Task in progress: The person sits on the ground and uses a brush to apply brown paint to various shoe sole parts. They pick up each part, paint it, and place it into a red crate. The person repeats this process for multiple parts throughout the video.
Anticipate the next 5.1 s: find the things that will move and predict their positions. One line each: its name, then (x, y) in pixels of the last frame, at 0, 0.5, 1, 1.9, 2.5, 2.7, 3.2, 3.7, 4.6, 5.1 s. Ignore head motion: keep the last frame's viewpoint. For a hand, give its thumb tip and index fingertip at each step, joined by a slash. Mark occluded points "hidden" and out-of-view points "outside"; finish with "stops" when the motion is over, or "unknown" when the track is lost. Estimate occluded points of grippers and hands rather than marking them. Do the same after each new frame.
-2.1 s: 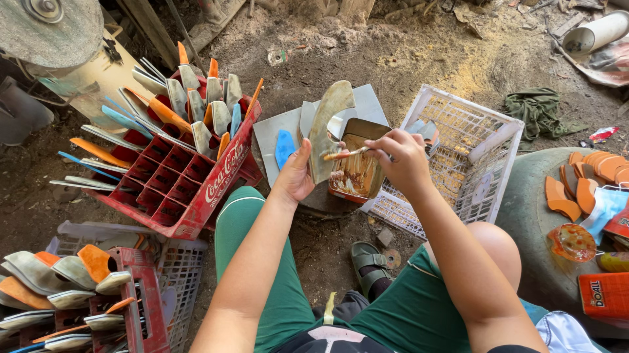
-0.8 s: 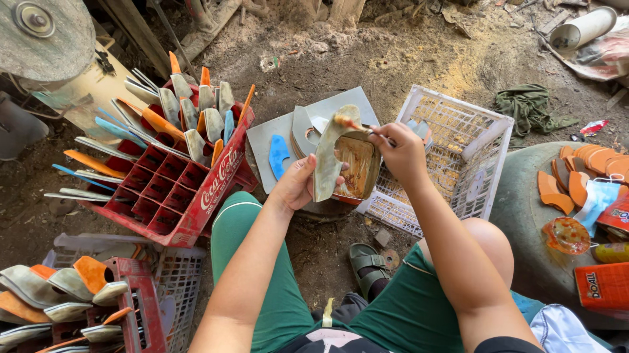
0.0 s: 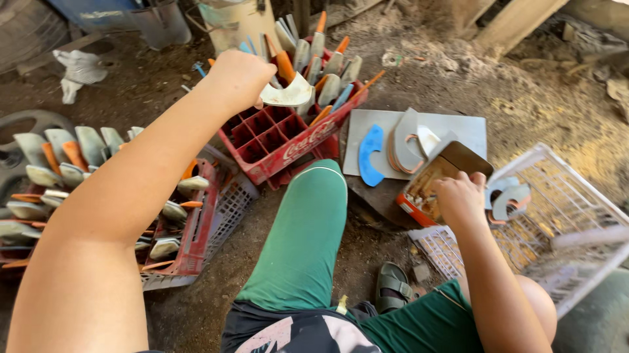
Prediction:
grey curved sole piece: (288, 95) (253, 102) (249, 90) (257, 103) (249, 100) (250, 98) (247, 93) stops
blue-handled glue brush: (432, 197) (425, 183) (432, 180) (446, 174) stops
left hand: (258, 105)/(262, 79) (237, 86)/(244, 79) (226, 76)/(241, 65) (248, 110)/(255, 82) (249, 108)/(249, 72) (248, 108)/(244, 73) (254, 98)/(244, 65) (244, 87)/(240, 78) (234, 64)/(234, 64) (233, 59)/(234, 59)
right hand: (447, 194)/(438, 192) (430, 170)/(431, 166) (389, 138)/(391, 132) (369, 146)/(369, 139) (371, 151)/(371, 144) (372, 152)/(372, 145) (371, 157)/(373, 150) (370, 160)/(371, 154) stops

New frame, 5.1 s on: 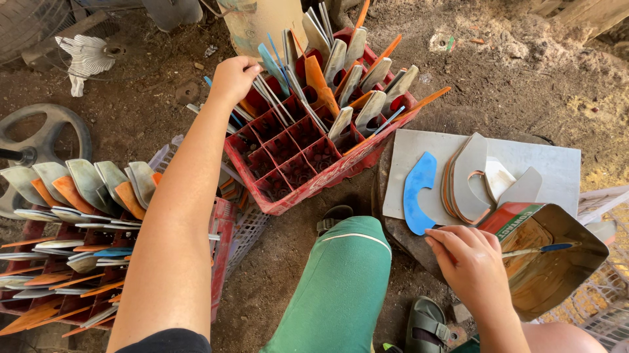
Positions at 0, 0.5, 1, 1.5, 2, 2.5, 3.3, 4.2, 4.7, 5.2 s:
blue-handled glue brush: (534, 250) (534, 250) (534, 250) (534, 250) (534, 250) (534, 250) (501, 245) (533, 230) (616, 253) (557, 242)
blue curved sole piece: (414, 192) (414, 192) (414, 192) (414, 192) (412, 194) (449, 192) (493, 214) (488, 205) (528, 243) (558, 264)
left hand: (257, 66)/(257, 65) (262, 82)/(262, 81) (264, 88)/(263, 82) (258, 79)/(259, 72) (307, 83)/(308, 65) (466, 210)/(466, 197) (468, 243)/(466, 225) (463, 239)/(458, 220) (469, 218)/(490, 221) (498, 236)/(502, 247)
right hand: (428, 241)/(429, 231) (308, 129)/(308, 122) (278, 103)/(277, 96) (384, 165)/(387, 155) (401, 216)/(417, 197) (491, 246)/(487, 229) (521, 246)/(519, 245) (564, 241)/(558, 233) (613, 293)/outside (550, 269)/(559, 257)

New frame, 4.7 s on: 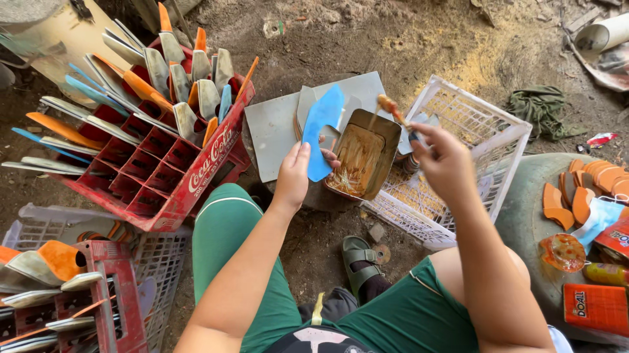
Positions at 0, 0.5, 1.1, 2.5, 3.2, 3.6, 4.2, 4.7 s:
blue-handled glue brush: (401, 120) (370, 132) (381, 122) (432, 108) (376, 125) (385, 125) (355, 146) (408, 124)
blue curved sole piece: (317, 129) (339, 131) (339, 130) (320, 123) (334, 138) (330, 134) (321, 128) (330, 134)
left hand: (304, 143)/(324, 139) (327, 144)/(339, 153) (322, 144)/(338, 150) (307, 136)/(324, 141) (317, 142)/(331, 157) (307, 140)/(326, 151) (302, 136)/(321, 147) (306, 138)/(330, 150)
right hand: (410, 146)/(411, 127) (375, 153)/(375, 141) (380, 150)/(379, 138) (436, 138)/(433, 123) (377, 141)/(377, 131) (392, 143)/(388, 133) (370, 155)/(357, 156) (422, 135)/(403, 128)

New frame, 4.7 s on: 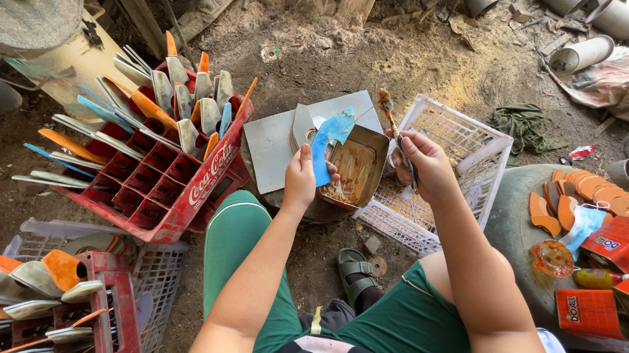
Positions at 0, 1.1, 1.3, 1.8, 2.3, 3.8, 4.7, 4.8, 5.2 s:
blue-handled glue brush: (395, 130) (348, 160) (367, 139) (363, 140) (347, 160) (372, 131) (376, 132) (362, 143) (360, 141)
blue curved sole piece: (325, 140) (328, 136) (337, 145) (341, 144) (328, 138) (342, 145) (337, 146) (330, 142) (328, 136)
left hand: (303, 144)/(325, 156) (319, 175)/(314, 153) (325, 178)/(322, 158) (326, 180)/(326, 161) (320, 174)/(315, 154) (327, 179)/(326, 159) (324, 178)/(323, 159) (323, 173)/(319, 153) (323, 170)/(313, 141)
right hand: (407, 140)/(391, 134) (366, 162)/(363, 161) (378, 152)/(374, 149) (365, 152)/(365, 152) (358, 168)/(357, 168) (375, 144)/(375, 141) (381, 143)/(382, 140) (370, 154)/(369, 153) (365, 154)/(364, 149)

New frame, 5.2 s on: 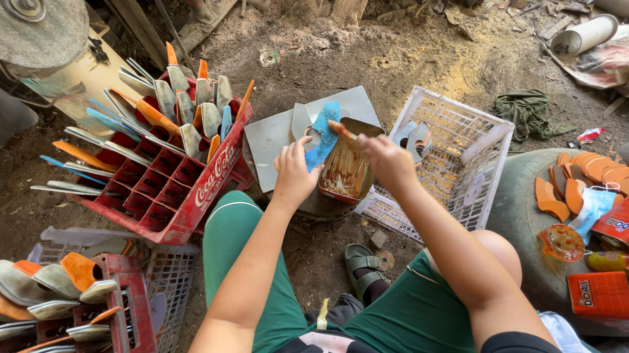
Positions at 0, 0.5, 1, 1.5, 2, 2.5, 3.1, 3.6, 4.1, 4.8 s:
blue-handled glue brush: (355, 137) (384, 124) (336, 176) (362, 134) (346, 133) (324, 146) (370, 121) (358, 131) (396, 99) (362, 164)
blue curved sole piece: (323, 134) (324, 128) (307, 126) (307, 135) (308, 133) (310, 127) (311, 128) (301, 124) (344, 134) (335, 136)
left hand: (321, 168)/(309, 140) (315, 157)/(311, 146) (279, 140)/(296, 147) (278, 141)/(300, 146) (285, 140)/(301, 147) (283, 139)/(298, 149) (284, 140)/(298, 150) (312, 141)/(313, 137) (316, 159)/(330, 125) (322, 175)/(317, 145)
right hand: (361, 149)/(359, 145) (390, 136)/(392, 128) (352, 183)/(347, 180) (369, 152)/(367, 137) (345, 152)/(345, 148) (344, 151)/(342, 151) (374, 132)/(379, 122) (344, 149)/(344, 150) (386, 120)/(384, 125) (378, 159)/(371, 159)

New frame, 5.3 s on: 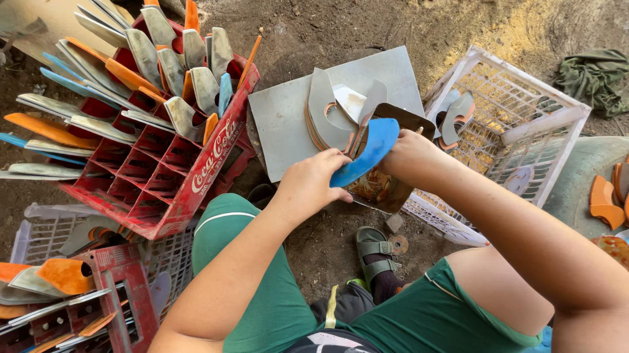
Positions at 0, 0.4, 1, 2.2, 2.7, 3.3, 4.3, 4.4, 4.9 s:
blue-handled glue brush: (392, 178) (389, 178) (386, 177) (394, 154) (397, 156) (400, 154) (439, 141) (441, 142) (411, 138)
blue curved sole piece: (371, 154) (370, 154) (373, 156) (373, 120) (375, 136) (377, 142) (375, 142) (372, 137) (367, 134)
left hand: (351, 200)/(348, 164) (359, 205)/(353, 168) (357, 204)/(353, 168) (349, 162)/(345, 136) (346, 167)/(348, 144) (341, 170)/(347, 145) (330, 168)/(342, 146) (337, 169)/(343, 146) (339, 170)/(343, 146)
right hand: (393, 170)/(389, 171) (394, 165)/(389, 165) (395, 168)/(396, 166) (405, 172)/(404, 161) (419, 164)/(413, 156) (417, 169)/(414, 158) (443, 160)/(443, 151) (446, 158)/(447, 145) (416, 157)/(415, 148)

